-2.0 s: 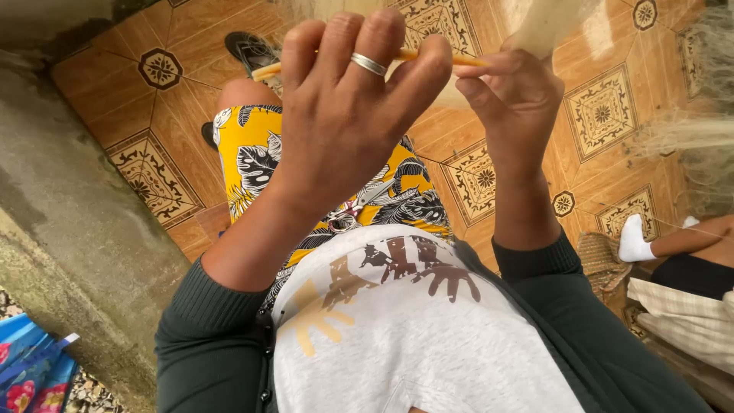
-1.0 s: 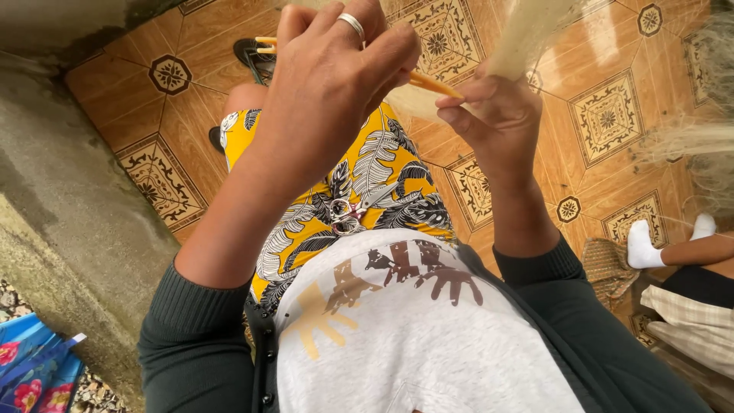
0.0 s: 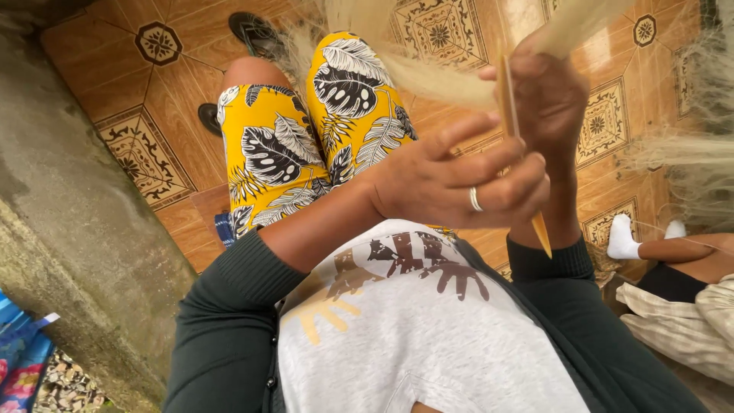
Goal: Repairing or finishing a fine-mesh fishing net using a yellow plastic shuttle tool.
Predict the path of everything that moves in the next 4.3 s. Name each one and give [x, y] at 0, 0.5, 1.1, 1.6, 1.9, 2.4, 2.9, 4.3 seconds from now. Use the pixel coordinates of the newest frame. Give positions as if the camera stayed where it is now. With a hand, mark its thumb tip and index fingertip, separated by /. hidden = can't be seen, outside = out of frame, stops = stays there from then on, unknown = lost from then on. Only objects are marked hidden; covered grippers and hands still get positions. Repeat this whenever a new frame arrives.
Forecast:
yellow plastic netting shuttle: [514, 143] [513, 190] [445, 147] [404, 133] [400, 93] [427, 135] [418, 153] [396, 129]
pale fine-mesh fishing net: [530, 57] [533, 51] [524, 50] [514, 57] [507, 62] [508, 60] [508, 61] [488, 60]
left hand: [538, 187]/[544, 185] [540, 214]/[537, 201] [464, 153]/[460, 143] [435, 140]/[431, 128] [445, 106]/[437, 83] [463, 143]/[456, 136] [453, 154]/[456, 150] [402, 121]/[433, 120]
right hand: [486, 82]/[490, 73] [539, 58]/[519, 59] [517, 27]/[524, 29] unknown

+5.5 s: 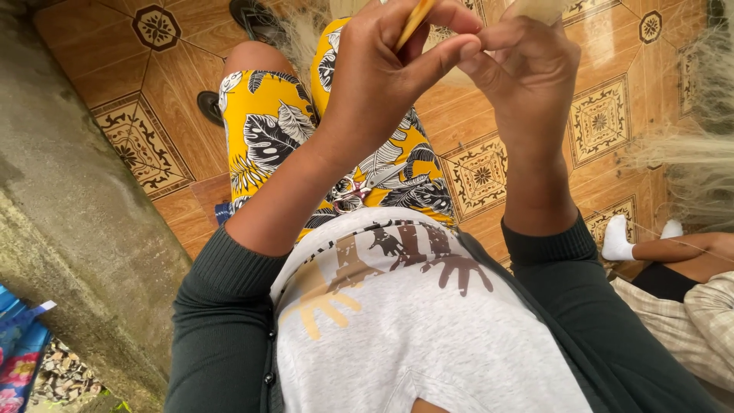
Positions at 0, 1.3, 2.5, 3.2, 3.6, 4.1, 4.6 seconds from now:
yellow plastic netting shuttle: [407, 32] [445, 55] [314, 114] [412, 64] [326, 78] [393, 71] [358, 64]
pale fine-mesh fishing net: [516, 29] [507, 36] [524, 43] [545, 49] [561, 48] [544, 41] [562, 37]
left hand: [477, 36]/[472, 34] [451, 49]/[459, 34] [331, 96]/[344, 64] [456, 50]/[448, 57] [358, 70]/[349, 61] [462, 80]/[452, 40] [413, 34]/[404, 9]
right hand: [462, 48]/[474, 53] [493, 50]/[473, 50] [540, 17]/[510, 32] [520, 66]/[488, 76] [550, 50]/[517, 63] [516, 42]/[488, 46] [553, 39]/[521, 47]

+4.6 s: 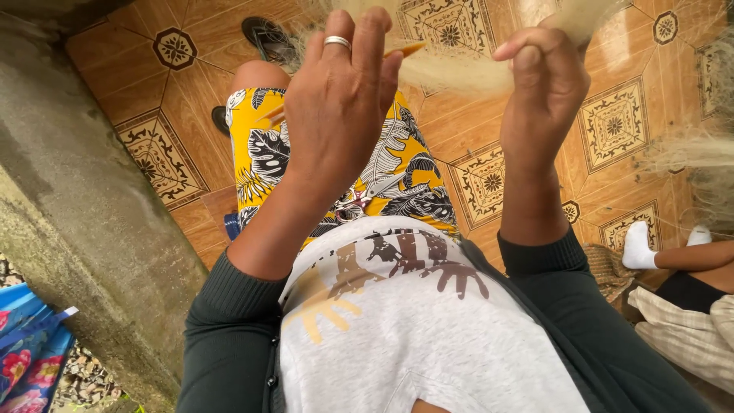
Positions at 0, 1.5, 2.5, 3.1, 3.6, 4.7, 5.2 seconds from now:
yellow plastic netting shuttle: [344, 80] [441, 126] [404, 84] [456, 84] [533, 130] [393, 133] [411, 79]
pale fine-mesh fishing net: [539, 48] [535, 50] [530, 66] [532, 65] [527, 65] [536, 52] [536, 52]
left hand: [396, 51]/[385, 28] [440, 135]/[454, 147] [431, 74]/[441, 73] [469, 80]/[515, 65] [591, 208]/[577, 203] [383, 144]/[377, 144] [417, 74]/[439, 66]
right hand: [528, 51]/[502, 59] [518, 54]/[489, 63] [494, 82]/[473, 86] [485, 84]/[483, 106] [496, 76]/[479, 82] [520, 62]/[495, 72] [523, 63]/[494, 75]

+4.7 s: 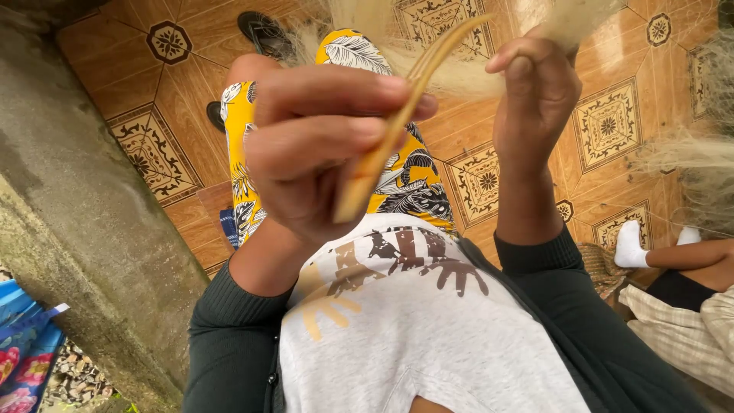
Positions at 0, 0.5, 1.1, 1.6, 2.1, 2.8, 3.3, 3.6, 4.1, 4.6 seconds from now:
yellow plastic netting shuttle: [396, 124] [411, 73] [421, 92] [448, 89] [489, 95] [346, 206] [399, 137] [392, 160] [372, 195] [324, 165]
pale fine-mesh fishing net: [537, 48] [537, 49] [536, 48] [533, 50] [534, 49] [529, 41] [530, 47] [528, 49] [528, 49] [515, 54]
left hand: [386, 135]/[380, 135] [418, 68]/[440, 60] [448, 80]/[452, 77] [470, 88]/[475, 58] [487, 109]/[504, 108] [371, 200]/[390, 190] [441, 136]/[425, 87] [440, 158]/[420, 125] [413, 186]/[412, 167] [353, 161]/[362, 148]
right hand: [520, 59]/[494, 69] [523, 59]/[494, 71] [520, 57]/[489, 69] [504, 60]/[479, 75] [497, 58]/[474, 66] [496, 41]/[472, 53] [493, 49]/[470, 64] [490, 53]/[469, 62] [490, 55]/[470, 66] [487, 68]/[467, 87]

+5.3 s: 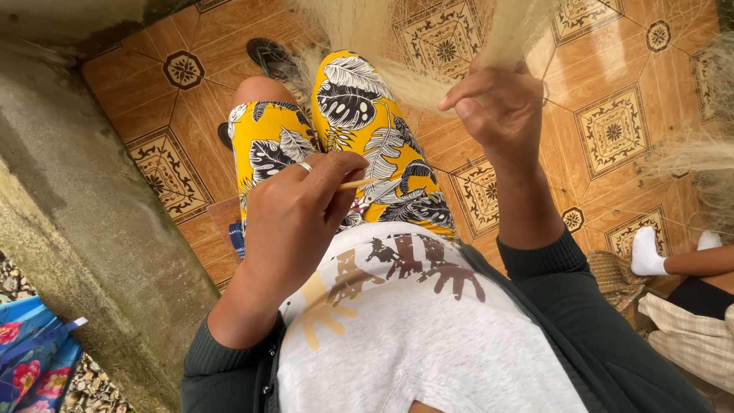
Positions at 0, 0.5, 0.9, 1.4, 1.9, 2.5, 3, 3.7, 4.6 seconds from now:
yellow plastic netting shuttle: [327, 189] [342, 164] [384, 69] [364, 146] [359, 215] [328, 205] [323, 195] [338, 152] [356, 151]
pale fine-mesh fishing net: [491, 71] [491, 73] [476, 84] [458, 83] [451, 86] [447, 88] [448, 92] stops
left hand: [348, 178]/[356, 172] [386, 163]/[387, 165] [439, 68]/[446, 81] [421, 169]/[423, 175] [392, 225]/[395, 230] [353, 212]/[354, 217] [353, 203]/[348, 208] [382, 145]/[386, 155] [397, 153]/[397, 166]
right hand: [459, 99]/[448, 110] [463, 99]/[452, 113] [449, 105]/[438, 116] [469, 92]/[440, 113] [457, 95]/[433, 114] [431, 137]/[430, 130] [457, 104]/[434, 134] [449, 118]/[429, 133] [424, 155]/[427, 147]

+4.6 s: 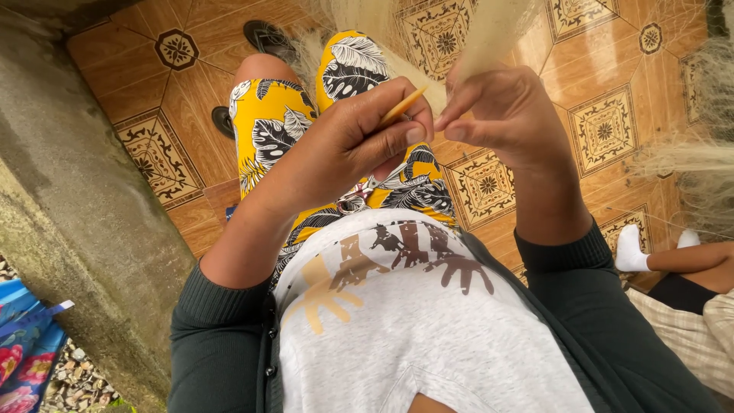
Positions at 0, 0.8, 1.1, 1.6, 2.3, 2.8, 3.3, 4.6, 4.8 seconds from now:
yellow plastic netting shuttle: [378, 124] [405, 124] [415, 110] [409, 138] [389, 152] [385, 140] [396, 153] [341, 128] [379, 122]
pale fine-mesh fishing net: [470, 75] [484, 75] [482, 75] [502, 52] [499, 35] [487, 41] [471, 65] [514, 63] [507, 70]
left hand: [421, 127]/[421, 141] [419, 119]/[408, 123] [434, 94]/[431, 105] [432, 117]/[465, 92] [422, 144]/[426, 89] [410, 137]/[408, 144] [409, 154]/[417, 149] [355, 131]/[357, 96] [395, 117]/[411, 106]
right hand: [442, 134]/[446, 126] [446, 110]/[443, 107] [443, 111]/[441, 107] [473, 91]/[479, 86] [471, 70]/[477, 66] [461, 76]/[468, 75] [432, 104]/[435, 99] [485, 105]/[489, 102] [464, 114]/[469, 109]

